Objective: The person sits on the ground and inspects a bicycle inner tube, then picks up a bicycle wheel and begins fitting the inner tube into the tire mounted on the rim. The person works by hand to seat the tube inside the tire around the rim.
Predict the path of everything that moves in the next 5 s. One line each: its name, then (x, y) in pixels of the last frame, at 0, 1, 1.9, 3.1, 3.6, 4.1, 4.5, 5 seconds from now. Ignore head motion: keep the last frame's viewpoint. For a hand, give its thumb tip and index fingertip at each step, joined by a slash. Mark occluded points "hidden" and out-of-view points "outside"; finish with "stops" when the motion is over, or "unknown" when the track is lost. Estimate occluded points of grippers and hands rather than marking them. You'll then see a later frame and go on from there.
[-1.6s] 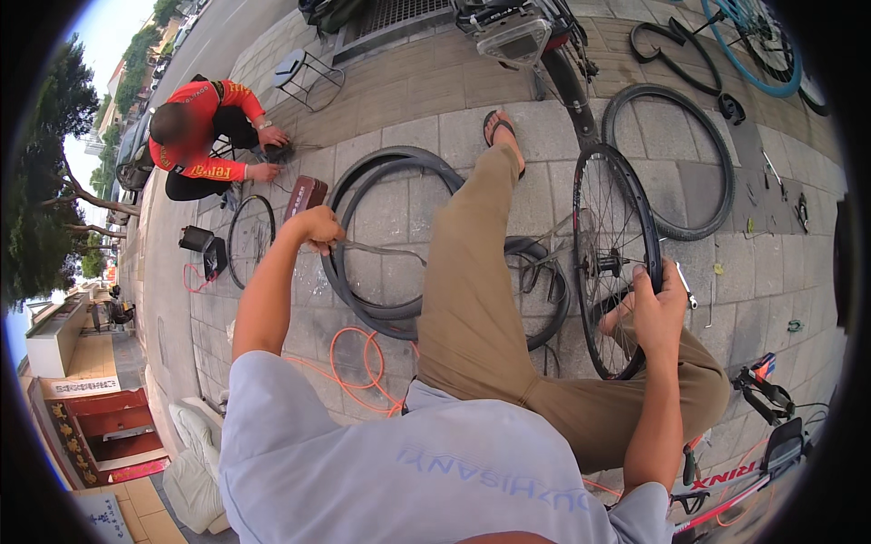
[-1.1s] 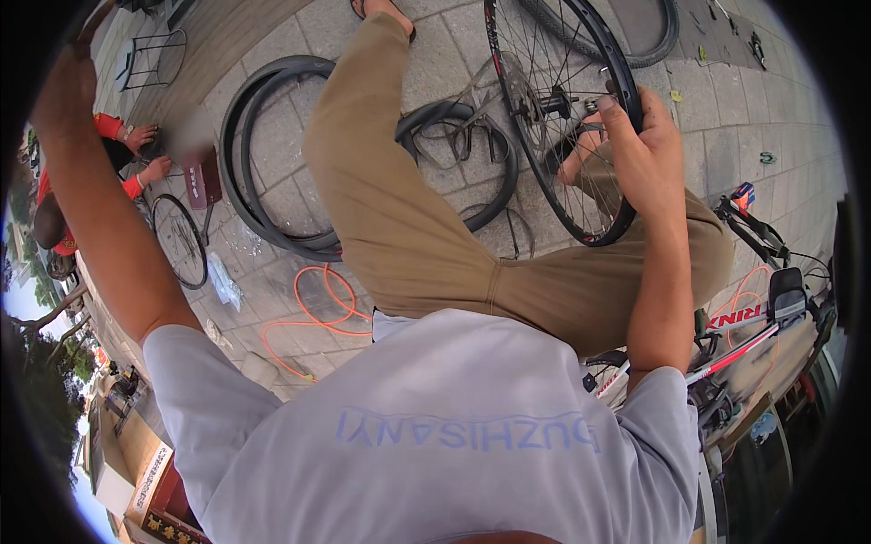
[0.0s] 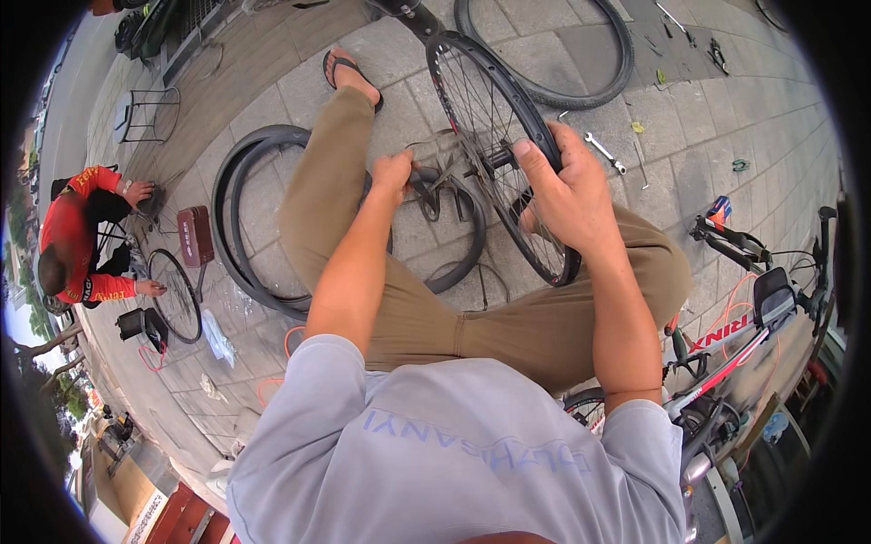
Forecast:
black spoked bicycle wheel with disc rotor: (501, 158) (509, 183) (522, 195) (513, 204) (522, 192) (538, 183) (534, 187) (543, 182)
thin dark rubber rim strip: (435, 143) (493, 226) (495, 215) (527, 234) (497, 199) (492, 189) (503, 204) (541, 236)
left hand: (410, 156)/(410, 161) (536, 177)/(534, 170) (558, 274)/(556, 253) (526, 232)/(522, 198) (548, 283)/(550, 247) (547, 293)/(549, 259) (543, 266)/(544, 239) (548, 254)/(548, 207)
right hand: (522, 146)/(531, 139) (556, 280)/(572, 244) (563, 237)/(563, 203) (570, 242)/(554, 222) (558, 193)/(546, 175) (577, 209)/(559, 192) (554, 172)/(545, 145) (561, 120)/(546, 108)

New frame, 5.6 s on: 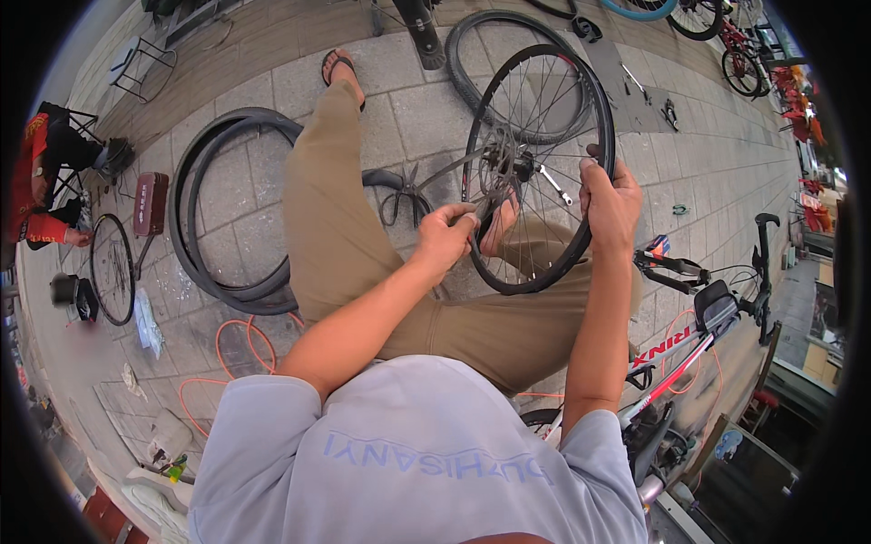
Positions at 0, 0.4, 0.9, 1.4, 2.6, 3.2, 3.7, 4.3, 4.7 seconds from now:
black spoked bicycle wheel with disc rotor: (533, 167) (591, 139) (622, 158) (579, 178) (726, 142) (706, 132) (615, 152) (438, 151) (437, 157)
thin dark rubber rim strip: (470, 177) (493, 156) (495, 160) (495, 173) (529, 128) (504, 73) (479, 173) (450, 237) (413, 197)
left hand: (475, 220)/(476, 211) (446, 175)/(448, 168) (436, 171)/(432, 177) (451, 175)/(465, 181) (313, 117)/(313, 52) (341, 69)/(350, 31) (451, 172)/(451, 168) (466, 260)/(472, 252) (407, 209)/(397, 203)
right hand: (587, 161)/(586, 155) (742, 184)/(726, 160) (823, 217)/(803, 179) (823, 202)/(794, 178) (775, 256)/(754, 225) (783, 248)/(763, 231) (699, 257)/(715, 241) (511, 195)/(523, 178) (489, 188)/(502, 176)

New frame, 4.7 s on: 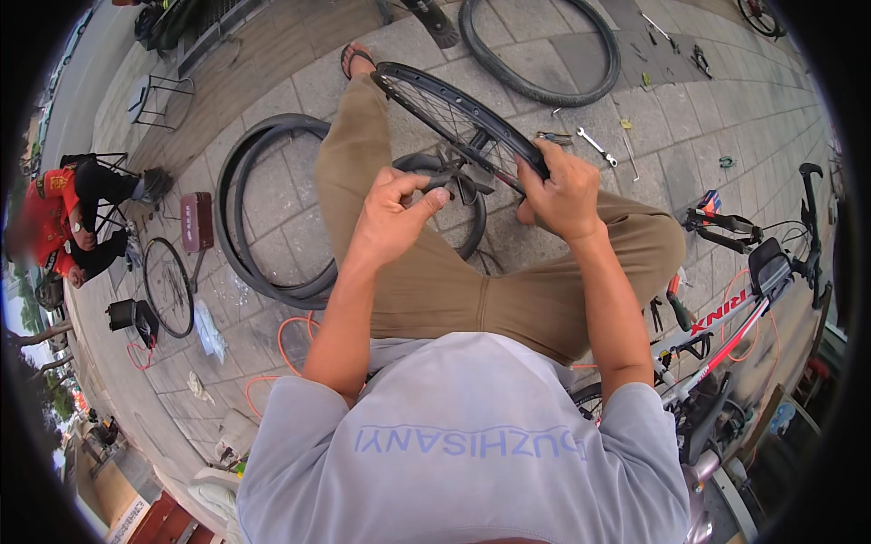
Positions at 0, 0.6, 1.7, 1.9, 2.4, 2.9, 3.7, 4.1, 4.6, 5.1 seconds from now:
black spoked bicycle wheel with disc rotor: (465, 136) (478, 129) (476, 159) (475, 157) (480, 160) (484, 156) (475, 154) (471, 145) (480, 150) (475, 143)
thin dark rubber rim strip: (446, 180) (450, 142) (494, 117) (495, 120) (519, 167) (526, 178) (502, 158) (468, 123) (469, 150) (476, 155)
left hand: (441, 192)/(432, 187) (435, 119)/(455, 109) (476, 140)/(461, 118) (483, 137)/(464, 117) (497, 135)/(467, 117) (487, 133)/(451, 112) (502, 140)/(463, 115) (453, 116)/(423, 84) (426, 92)/(399, 73) (439, 106)/(420, 102)
right hand: (523, 160)/(534, 146) (520, 181)/(537, 139) (521, 139)/(524, 129) (530, 135)/(527, 135) (557, 206)/(550, 230) (582, 236)/(597, 254) (513, 156)/(520, 147) (518, 162)/(516, 156) (525, 189)/(519, 162) (539, 208)/(522, 169)

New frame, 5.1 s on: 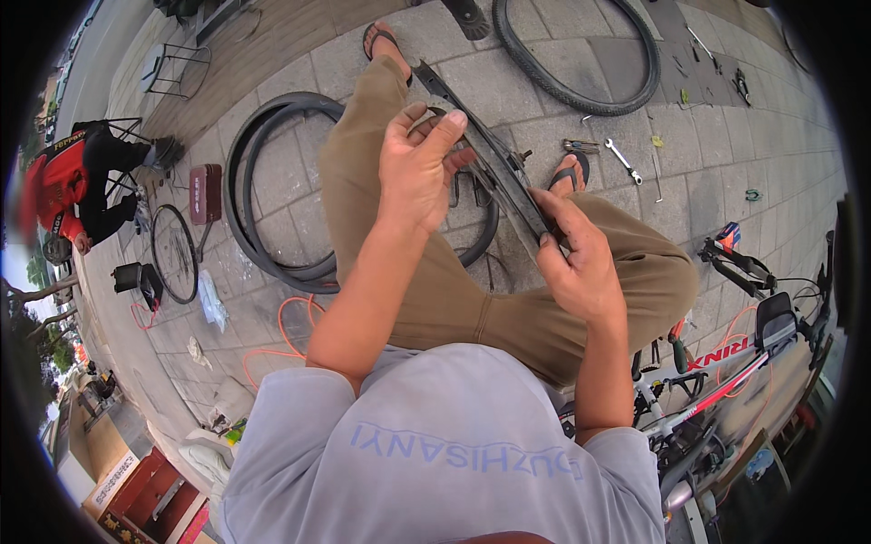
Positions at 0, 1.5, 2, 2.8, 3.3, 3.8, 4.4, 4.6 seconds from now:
black spoked bicycle wheel with disc rotor: (493, 160) (486, 171) (472, 192) (502, 148) (499, 133) (499, 115) stops
thin dark rubber rim strip: (493, 174) (518, 190) (458, 214) (514, 112) (509, 105) (508, 80) (525, 89) (541, 99)
left hand: (457, 115)/(438, 105) (492, 134)/(501, 128) (439, 94)/(467, 79) (374, 41)/(381, 30) (369, 38)/(376, 34) (389, 52)/(387, 30) (489, 59)/(465, 54) (517, 81)/(485, 96)
right hand: (552, 242)/(540, 196) (564, 269)/(552, 216) (564, 220)/(559, 192) (589, 210)/(597, 175) (597, 150)/(595, 146) (601, 116)/(602, 125) (593, 113)/(597, 119) (591, 115)/(592, 119)

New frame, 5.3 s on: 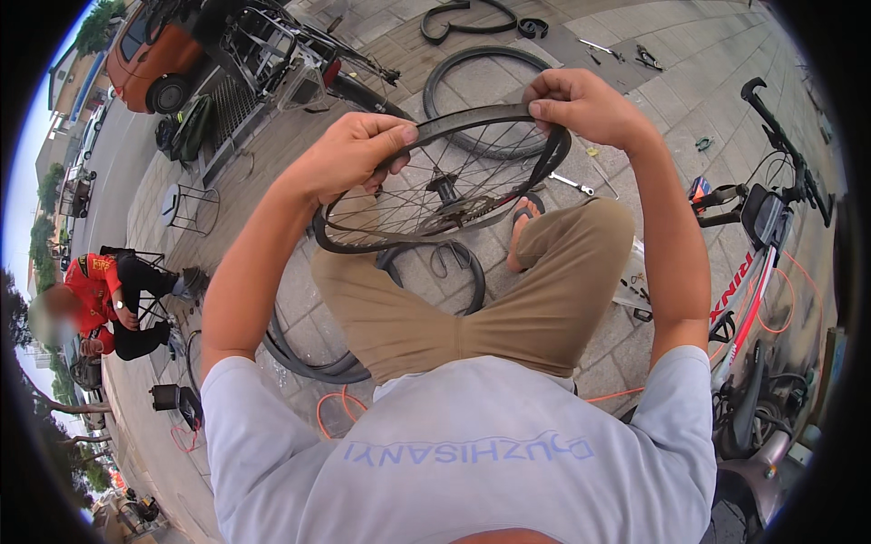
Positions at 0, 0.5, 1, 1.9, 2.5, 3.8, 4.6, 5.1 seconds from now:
black spoked bicycle wheel with disc rotor: (444, 185) (439, 201) (414, 198) (438, 169) (405, 150) (402, 124) (385, 104) (383, 112)
thin dark rubber rim strip: (465, 120) (448, 91) outside (604, 191) (489, 189) (462, 171) (464, 130) (456, 158)
left hand: (414, 129)/(413, 155) (302, 148)/(333, 164) (133, 211)/(197, 196) (140, 268)/(180, 240) (128, 221)/(166, 185) (126, 181)/(153, 150) (130, 150)/(151, 126) (138, 141)/(160, 119)
right hand: (534, 109)/(532, 109) (583, 89)/(586, 104) (698, 21)/(694, 49) (698, 69)/(690, 96) (660, 58)/(648, 66) (629, 101)/(621, 89) (598, 103)/(589, 93) (592, 150)/(606, 138)

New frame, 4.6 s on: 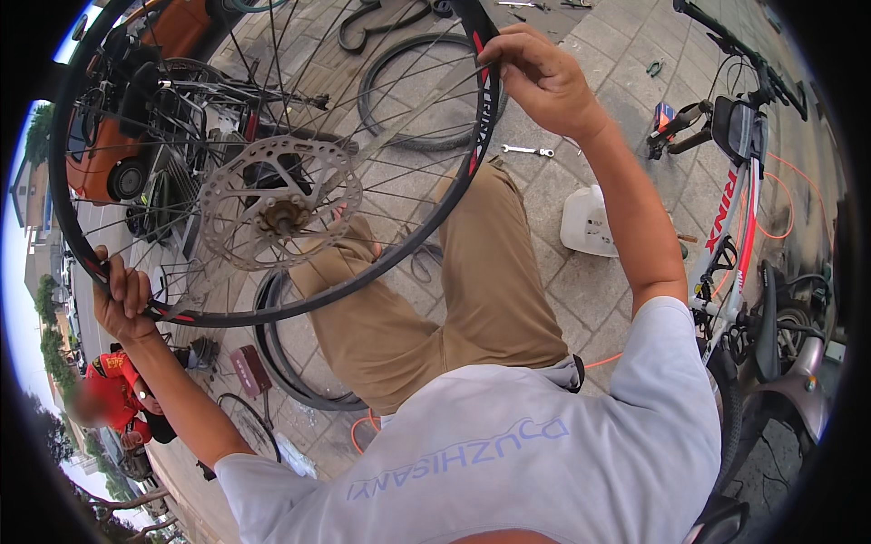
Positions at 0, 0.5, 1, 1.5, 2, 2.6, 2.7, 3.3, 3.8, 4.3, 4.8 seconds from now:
black spoked bicycle wheel with disc rotor: (276, 163) (281, 169) (286, 195) (274, 232) (287, 226) (290, 226) (292, 225) (281, 228) (294, 212) (324, 168) (382, 154)
thin dark rubber rim strip: (361, 156) (366, 185) (360, 218) (331, 246) (343, 277) (338, 297) (337, 301) (320, 328) (304, 321) (320, 203) (383, 160)
left hand: (96, 272)/(105, 247) (101, 260)/(112, 235) (112, 261)/(123, 239) (133, 299)/(140, 281) (139, 284)/(146, 266) (141, 272)/(149, 254) (141, 272)/(149, 254) (145, 284)/(150, 279) (143, 255)/(151, 255) (176, 95)/(189, 100) (280, 70)/(285, 72)
right hand: (500, 70)/(485, 64) (511, 122)/(522, 105) (509, 183)/(500, 158) (475, 181)/(473, 161) (498, 240)/(477, 215) (498, 282)/(476, 254) (496, 289)/(474, 261) (470, 323)/(449, 292) (444, 329)/(429, 301) (444, 277)/(442, 251) (470, 241)/(473, 240)

